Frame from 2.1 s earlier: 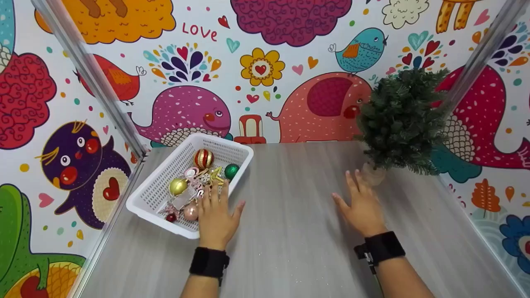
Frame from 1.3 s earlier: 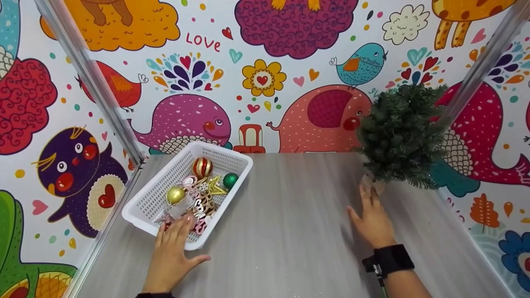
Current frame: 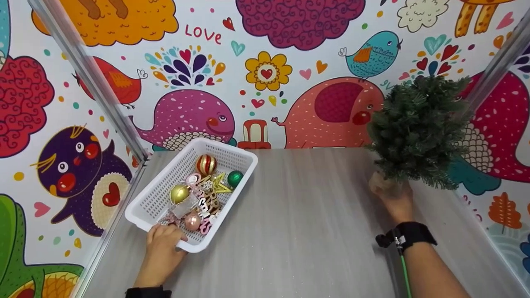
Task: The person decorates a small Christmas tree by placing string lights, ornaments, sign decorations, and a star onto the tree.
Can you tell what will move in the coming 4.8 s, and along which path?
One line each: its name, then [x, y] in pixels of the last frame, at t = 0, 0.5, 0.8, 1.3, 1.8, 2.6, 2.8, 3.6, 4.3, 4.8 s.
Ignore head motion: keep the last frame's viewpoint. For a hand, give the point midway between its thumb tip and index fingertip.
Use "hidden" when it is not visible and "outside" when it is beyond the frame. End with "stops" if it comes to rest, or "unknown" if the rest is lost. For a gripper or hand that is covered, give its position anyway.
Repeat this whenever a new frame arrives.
white plastic basket: [192, 195] [194, 194] [194, 194] [194, 194] [194, 195] [196, 198] [196, 199] [197, 203] [195, 206] [195, 210]
small green Christmas tree: [417, 132] [420, 132] [420, 133] [420, 134] [419, 137] [399, 147] [393, 150] [364, 157] [340, 165] [330, 169]
left hand: [183, 251] [185, 250] [185, 250] [185, 251] [191, 251] [207, 253] [211, 254] [216, 253] [217, 256] [216, 264]
right hand: [389, 183] [382, 179] [381, 180] [380, 180] [376, 186] [361, 197] [358, 200] [332, 210] [317, 217] [310, 223]

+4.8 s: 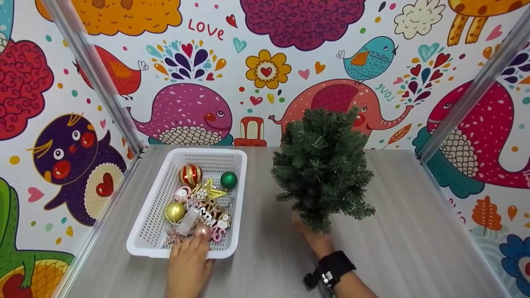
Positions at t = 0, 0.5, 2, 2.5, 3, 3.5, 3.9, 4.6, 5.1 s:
small green Christmas tree: [324, 167] hidden [311, 178] stops
clear string lights with battery box: [189, 221] [189, 221] hidden hidden [189, 232] [188, 227] [192, 208] [234, 226] [276, 276]
left hand: [209, 255] [209, 265] [201, 213] [200, 207] [197, 217] [191, 209] [190, 193] [234, 220] [277, 277]

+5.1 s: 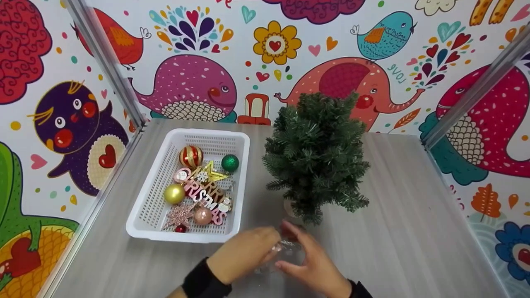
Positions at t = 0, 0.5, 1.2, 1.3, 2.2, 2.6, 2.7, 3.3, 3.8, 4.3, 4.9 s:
clear string lights with battery box: [277, 250] [285, 257] [294, 259] [294, 259] [326, 241] [323, 226] [315, 231] [324, 237] [335, 247] [323, 254] [318, 253]
left hand: [278, 252] [294, 245] [287, 259] [285, 261] [256, 251] [231, 240] [222, 239] [191, 250] [161, 257] [149, 264] [152, 264]
right hand: [280, 246] [288, 243] [298, 246] [298, 246] [344, 227] [370, 225] [376, 227] [421, 230] [463, 241] [452, 254] [412, 250]

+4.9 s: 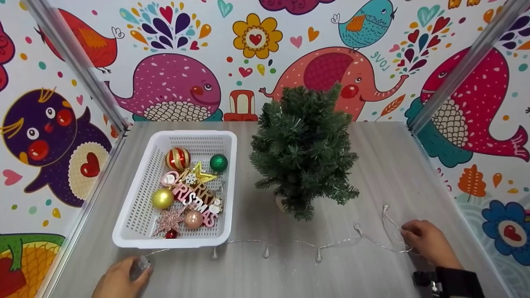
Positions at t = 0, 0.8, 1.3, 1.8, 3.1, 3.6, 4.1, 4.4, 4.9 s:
clear string lights with battery box: [313, 246] [314, 246] [315, 257] [311, 255] [357, 266] [337, 264] [324, 268] stops
left hand: [144, 272] [144, 271] [135, 264] [129, 269] [278, 252] [266, 221] [250, 172] [252, 160] [257, 164]
right hand: [404, 235] [392, 232] [448, 222] [459, 242] [278, 270] [319, 254] [304, 242] [297, 234] [292, 233]

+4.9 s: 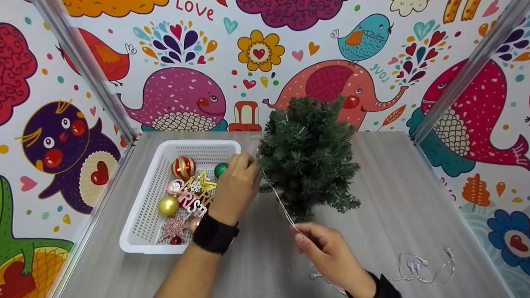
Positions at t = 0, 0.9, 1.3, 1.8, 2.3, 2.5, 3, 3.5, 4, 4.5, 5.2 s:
clear string lights with battery box: [323, 275] [324, 277] [322, 276] [325, 272] [330, 271] [335, 269] [367, 256] [389, 224] [407, 203] [401, 200] [398, 194]
left hand: [260, 172] [257, 179] [257, 179] [275, 196] [328, 233] [323, 227] [313, 217] [306, 217] [304, 220] [291, 219] [286, 216]
right hand: [293, 239] [299, 233] [302, 231] [312, 224] [324, 223] [328, 224] [362, 241] [403, 217] [439, 198] [447, 193] [487, 174]

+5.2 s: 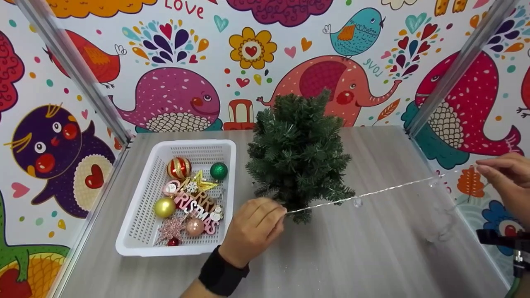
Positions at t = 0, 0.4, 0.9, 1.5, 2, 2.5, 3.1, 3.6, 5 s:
clear string lights with battery box: [393, 188] [395, 170] [387, 148] [384, 202] [382, 203] [376, 181] [379, 177] [368, 151] [339, 193]
left hand: [282, 214] [294, 214] [300, 215] [388, 181] [384, 192] [372, 178] [368, 178] [360, 187] [280, 91]
right hand: [480, 166] [479, 132] [430, 131] [393, 179] [387, 199] [385, 198] [411, 162] [408, 89] [284, 94]

